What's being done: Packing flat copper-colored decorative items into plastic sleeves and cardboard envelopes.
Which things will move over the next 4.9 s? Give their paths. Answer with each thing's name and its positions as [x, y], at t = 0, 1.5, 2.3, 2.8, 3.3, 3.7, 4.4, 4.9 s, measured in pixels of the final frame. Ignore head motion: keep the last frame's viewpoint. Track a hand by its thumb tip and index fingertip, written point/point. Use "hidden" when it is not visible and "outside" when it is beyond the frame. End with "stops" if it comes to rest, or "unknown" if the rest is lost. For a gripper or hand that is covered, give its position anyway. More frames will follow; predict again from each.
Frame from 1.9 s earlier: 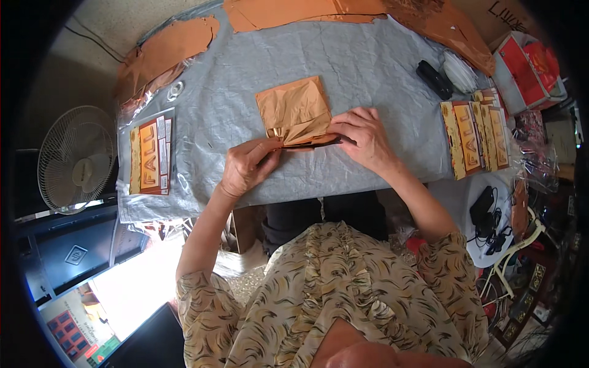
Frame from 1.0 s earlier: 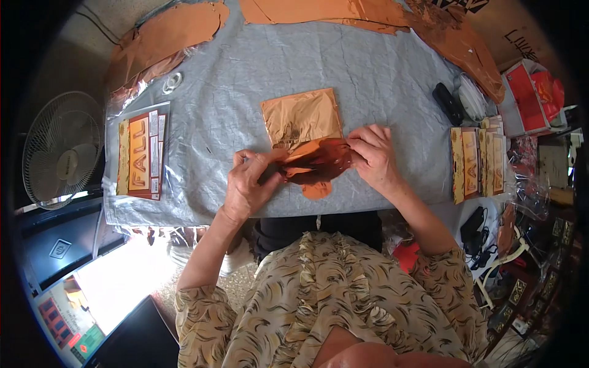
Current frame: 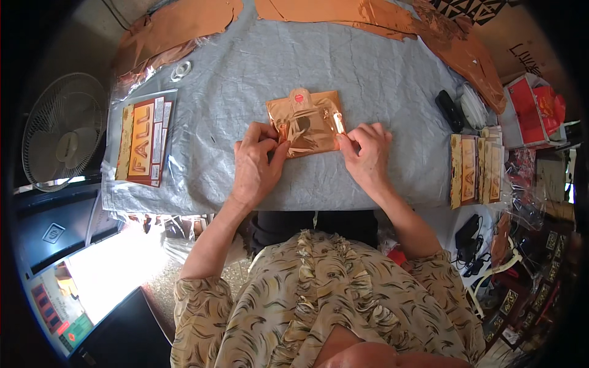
left hand: [286, 147]/[280, 151] [285, 145]/[278, 140] [299, 144]/[288, 107] [293, 143]/[261, 100] [295, 131]/[288, 108] [303, 118]/[287, 99] [302, 121]/[294, 111] [290, 113]/[282, 97]
right hand: [338, 137]/[350, 146] [303, 182]/[295, 138] [309, 158]/[326, 114] [312, 156]/[327, 112] [310, 154]/[325, 112] [305, 156]/[324, 114] [303, 157]/[323, 115] [306, 157]/[306, 123]

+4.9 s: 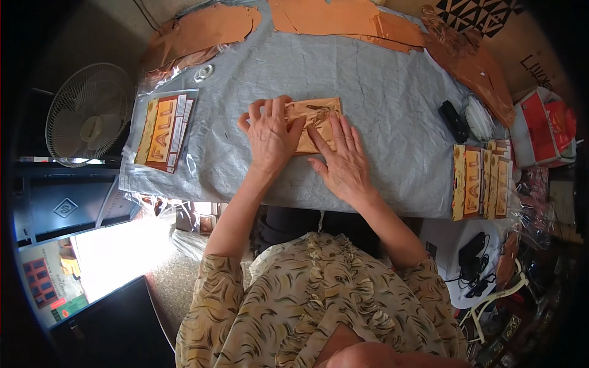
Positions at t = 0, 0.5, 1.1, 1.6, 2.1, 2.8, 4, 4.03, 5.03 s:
folded copper foil balloon: [311, 125] [312, 124] [309, 124] [315, 124] [325, 164] [345, 215] [368, 192] [370, 190] [391, 223]
left hand: [298, 118]/[291, 102] [304, 137]/[308, 111] [292, 154]/[295, 135] [295, 147]/[302, 136] [300, 161]/[311, 146] [325, 210]/[329, 204] [348, 194]/[355, 183] [351, 193]/[358, 182] [371, 230]/[379, 214]
right hand: [311, 159]/[312, 128] [307, 169]/[307, 135] [306, 165]/[310, 137] [304, 148]/[306, 144] [346, 164]/[340, 164] [385, 201]/[385, 189] [387, 206]/[385, 197] [388, 204]/[384, 197] [407, 207]/[386, 201]

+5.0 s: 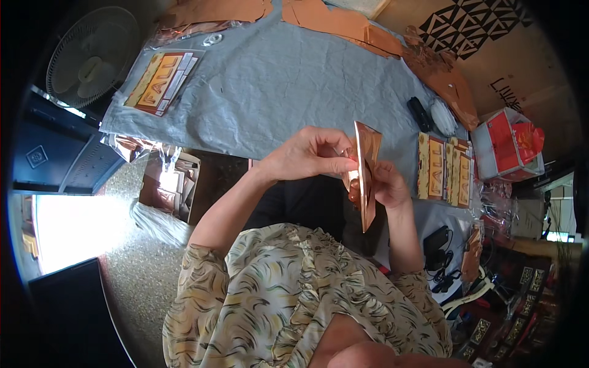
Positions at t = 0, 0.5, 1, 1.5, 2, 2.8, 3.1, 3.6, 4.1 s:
folded copper foil balloon: [365, 175] [343, 153] [359, 166] [437, 239] [438, 244] [409, 175] [359, 132] [353, 127] [381, 126]
FALL printed cardboard backing card: [433, 167] [433, 167] [433, 167] [433, 167] [418, 168] [338, 108] [312, 116] [316, 130] [316, 130]
left hand: [351, 166]/[357, 156] [312, 134]/[327, 136] [350, 162]/[343, 132] [439, 173]/[443, 171] [440, 180]/[453, 180] [316, 91]/[313, 90] [292, 100]/[287, 93] [220, 45]/[220, 44] [298, 97]/[298, 93]
right hand: [379, 168]/[359, 164] [371, 158]/[367, 162] [377, 181]/[374, 181] [439, 245]/[437, 229] [441, 251]/[439, 239] [416, 186]/[414, 176] [376, 147]/[371, 143] [370, 139]/[366, 135] [392, 143]/[385, 134]

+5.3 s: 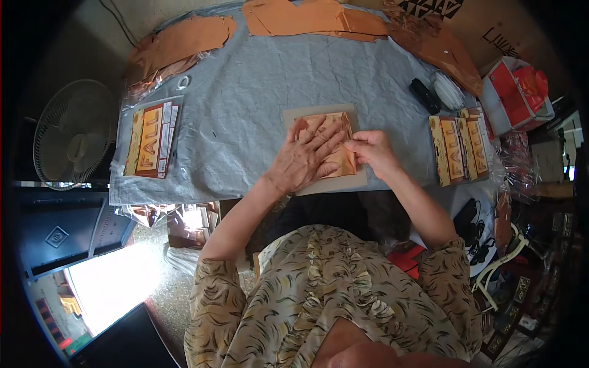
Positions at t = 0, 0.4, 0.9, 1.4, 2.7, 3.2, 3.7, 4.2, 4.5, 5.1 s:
left hand: [336, 166]/[342, 131] [339, 168]/[341, 130] [325, 173]/[316, 123] [315, 180]/[312, 121] [345, 169]/[342, 121] [341, 169]/[341, 121] [341, 172]/[340, 123] [345, 164]/[345, 119] stops
right hand: [345, 141]/[344, 144] [351, 147]/[355, 126] [345, 158]/[344, 126] [343, 169]/[344, 125] [343, 159]/[353, 121] [408, 140]/[408, 134] [449, 98]/[451, 96] [447, 87]/[448, 86] [438, 100]/[436, 95] [348, 192]/[348, 180]

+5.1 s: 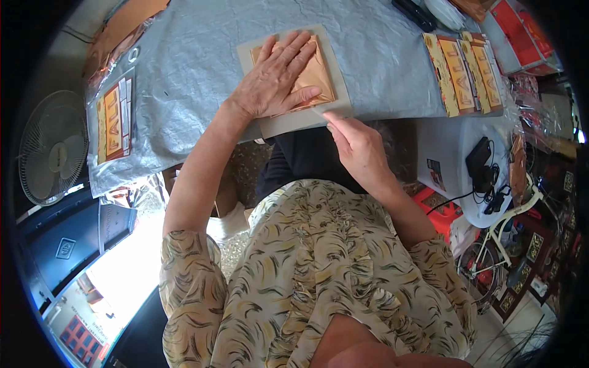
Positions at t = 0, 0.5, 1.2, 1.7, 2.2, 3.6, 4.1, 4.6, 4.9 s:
right hand: [329, 127]/[327, 113] [326, 129]/[329, 125] [321, 125]/[325, 121] [314, 118]/[320, 121] [319, 114]/[320, 119] [316, 95]/[312, 55] [334, 107]/[315, 53] [338, 110]/[313, 54] [337, 112]/[314, 54]

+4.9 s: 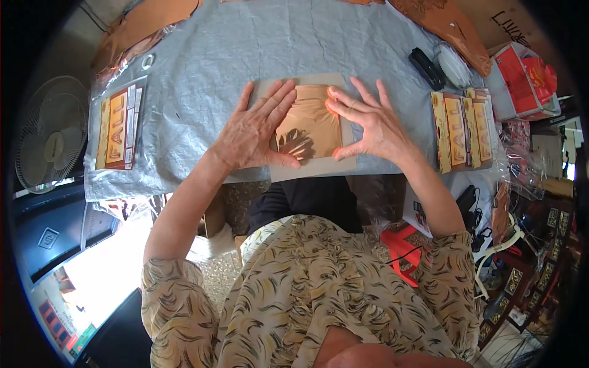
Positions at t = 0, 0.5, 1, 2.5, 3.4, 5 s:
folded copper foil balloon: [304, 122] [307, 123] [310, 121] [340, 154] [337, 114] [359, 133]
FALL printed cardboard backing card: [304, 127] [304, 127] [304, 127] [345, 155] [330, 120] [354, 137]
left hand: [297, 166]/[294, 88] [322, 157]/[326, 91] [322, 159]/[327, 92] [390, 70]/[392, 70] [186, 131]/[187, 120] [279, 121]/[270, 107]
right hand: [340, 160]/[328, 101] [338, 160]/[330, 102] [351, 123]/[354, 104] [367, 159]/[359, 158] [364, 125]/[360, 121] [384, 143]/[377, 137]

